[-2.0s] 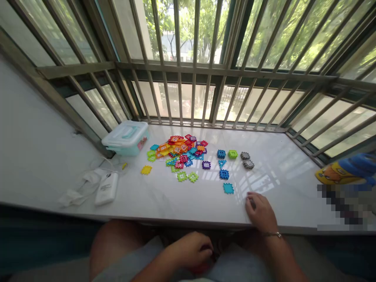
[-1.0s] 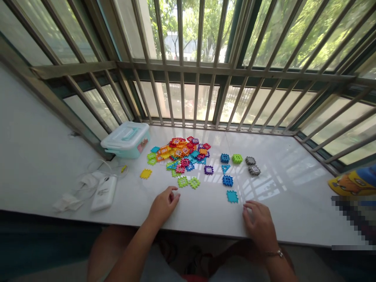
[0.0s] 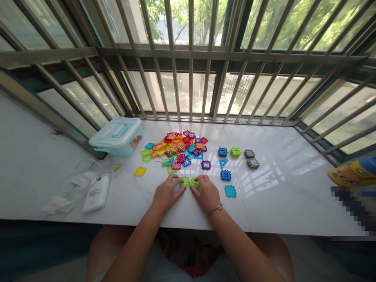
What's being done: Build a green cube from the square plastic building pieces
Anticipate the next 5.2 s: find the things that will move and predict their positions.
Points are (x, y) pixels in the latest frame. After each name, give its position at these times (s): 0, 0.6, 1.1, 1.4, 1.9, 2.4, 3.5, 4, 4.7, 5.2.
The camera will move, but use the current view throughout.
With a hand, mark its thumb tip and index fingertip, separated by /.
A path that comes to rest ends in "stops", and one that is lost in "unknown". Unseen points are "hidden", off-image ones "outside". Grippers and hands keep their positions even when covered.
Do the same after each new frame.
green square tile: (184, 182) (186, 184) (186, 183) (184, 181) (184, 181) (185, 181) (189, 192) (191, 187) (194, 183) (194, 182)
green square tile: (194, 183) (198, 182) (195, 180) (197, 181) (196, 181) (195, 181) (191, 180) (183, 176) (183, 179) (188, 186)
left hand: (184, 187)/(183, 181) (186, 190)/(183, 183) (185, 189)/(183, 179) (181, 187)/(183, 178) (185, 188)/(181, 185) (183, 187)/(183, 184) (183, 191)/(191, 186) (184, 188)/(187, 183) (180, 185)/(184, 179) (186, 191)/(188, 183)
right hand: (193, 186)/(195, 181) (198, 185)/(197, 178) (201, 185)/(197, 178) (205, 184)/(199, 176) (203, 185)/(198, 182) (200, 183)/(197, 183) (199, 185)/(194, 183) (191, 189)/(192, 183) stops

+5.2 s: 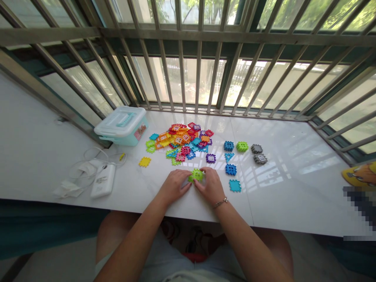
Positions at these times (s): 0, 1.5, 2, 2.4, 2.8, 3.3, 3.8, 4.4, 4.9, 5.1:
right hand: (196, 179)/(200, 171) (204, 185)/(201, 177) (202, 187)/(199, 178) (203, 187)/(199, 178) (203, 187)/(199, 178) (203, 187)/(199, 178) (203, 187)/(199, 178) (197, 188)/(198, 176) stops

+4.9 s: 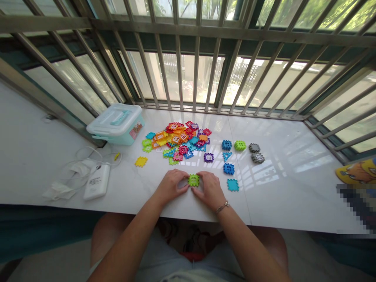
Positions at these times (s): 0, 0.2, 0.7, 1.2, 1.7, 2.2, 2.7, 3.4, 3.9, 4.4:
green square tile: (194, 180) (194, 180) (195, 180) (195, 180) (195, 180) (198, 177) (243, 144) stops
left hand: (187, 185)/(189, 178) (187, 185)/(189, 178) (186, 182)/(188, 176) (182, 176)/(183, 175) stops
right hand: (195, 187)/(197, 176) (195, 186)/(197, 175) (196, 186)/(197, 177) (197, 187)/(198, 177) (198, 187)/(198, 177) (202, 184)/(204, 173) (242, 147)/(247, 137) (243, 148)/(245, 138) stops

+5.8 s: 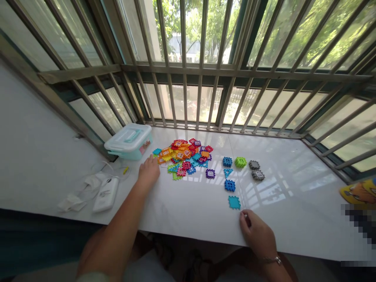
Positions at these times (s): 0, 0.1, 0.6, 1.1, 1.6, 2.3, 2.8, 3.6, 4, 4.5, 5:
green square tile: hidden hidden (157, 166) (160, 172) (179, 188) (180, 186) (180, 186) (180, 186) (180, 186) (185, 196) (186, 202)
green square tile: hidden hidden hidden hidden (177, 192) (177, 191) (177, 191) (177, 191) (177, 191) (182, 202) hidden
green square tile: (171, 169) (171, 169) (171, 169) (171, 169) (171, 169) (171, 169) (171, 169) (171, 169) (172, 170) (173, 170) (169, 182)
green square tile: hidden hidden hidden hidden hidden hidden (182, 163) (182, 163) (182, 163) (182, 167) (178, 177)
light blue triangle tile: (175, 168) (175, 168) (175, 168) (175, 168) (175, 168) (170, 173) (165, 178) stops
red square tile: (186, 166) (186, 166) (186, 166) (186, 166) (186, 166) (186, 166) (186, 166) (167, 167) (158, 169) stops
pink square tile: (182, 172) (182, 172) (182, 172) (182, 172) (182, 172) (184, 171) (187, 168) (187, 168) (187, 168) (188, 172) (189, 176)
left hand: (157, 166)/(158, 158) (156, 166)/(157, 159) (157, 171)/(156, 168) (161, 176)/(160, 169) (180, 192)/(181, 183) (186, 175)/(183, 171) (165, 169)/(163, 165) (170, 170)/(166, 166) (179, 175)/(180, 168) (186, 183)/(184, 172) (184, 188)/(183, 183)

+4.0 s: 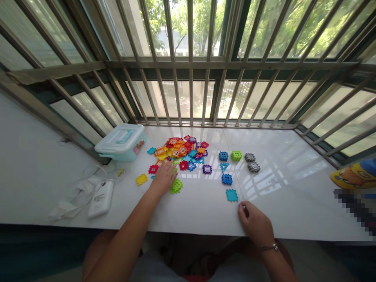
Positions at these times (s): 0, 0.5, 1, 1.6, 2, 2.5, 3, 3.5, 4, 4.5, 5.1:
green square tile: (177, 185) (183, 194) (184, 200) (187, 202) (187, 203) (201, 203) (198, 201) (198, 201) (201, 204) (203, 207) (199, 209)
green square tile: (175, 190) (180, 199) hidden hidden hidden (200, 212) stops
green square tile: (174, 175) (174, 175) (174, 175) (174, 175) (174, 175) (174, 175) (174, 175) (187, 201) (188, 199) stops
green square tile: (169, 168) (169, 169) (166, 181) (164, 185) (163, 188) (180, 189) (181, 192) (179, 189) stops
green square tile: (177, 161) (178, 165) (175, 175) (175, 176) (176, 180) (192, 184) (187, 184) stops
pink square tile: (184, 165) (184, 170) (183, 173) stops
left hand: (176, 173)/(177, 166) (184, 180)/(181, 170) (181, 185)/(180, 181) (184, 186)/(180, 173) (182, 189)/(181, 186) (198, 188)/(197, 189) (181, 202)/(185, 196) (192, 213)/(189, 201) (193, 214)/(192, 209) (190, 209)/(190, 207) (189, 208)/(192, 209)
right hand: (241, 207)/(241, 208) (241, 207)/(241, 208) (241, 207)/(241, 207) (241, 207)/(241, 207) (241, 207)/(241, 207) (241, 207)/(242, 208) (241, 210)/(240, 207) (201, 214)/(201, 205) (204, 213)/(205, 209) (203, 215)/(207, 211) (204, 217)/(204, 216)

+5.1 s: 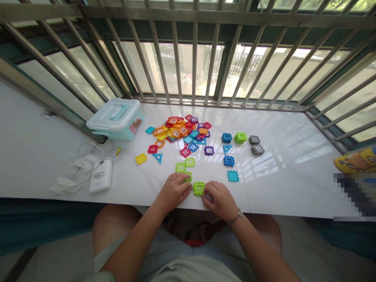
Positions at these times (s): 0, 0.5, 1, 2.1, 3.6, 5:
green square tile: (199, 188) (200, 186) (208, 179) (206, 181) stops
green square tile: (199, 193) (199, 193) (199, 189) (196, 181) (199, 186) (200, 185)
left hand: (190, 187)/(192, 187) (190, 187)/(192, 186) (194, 195)/(197, 189) (191, 187)/(192, 180) (191, 191)/(198, 186) (192, 191)/(198, 188)
right hand: (204, 195)/(204, 194) (206, 193)/(207, 193) (215, 186)/(214, 184) (213, 187)/(211, 184) (205, 190)/(206, 187) (202, 192)/(202, 188)

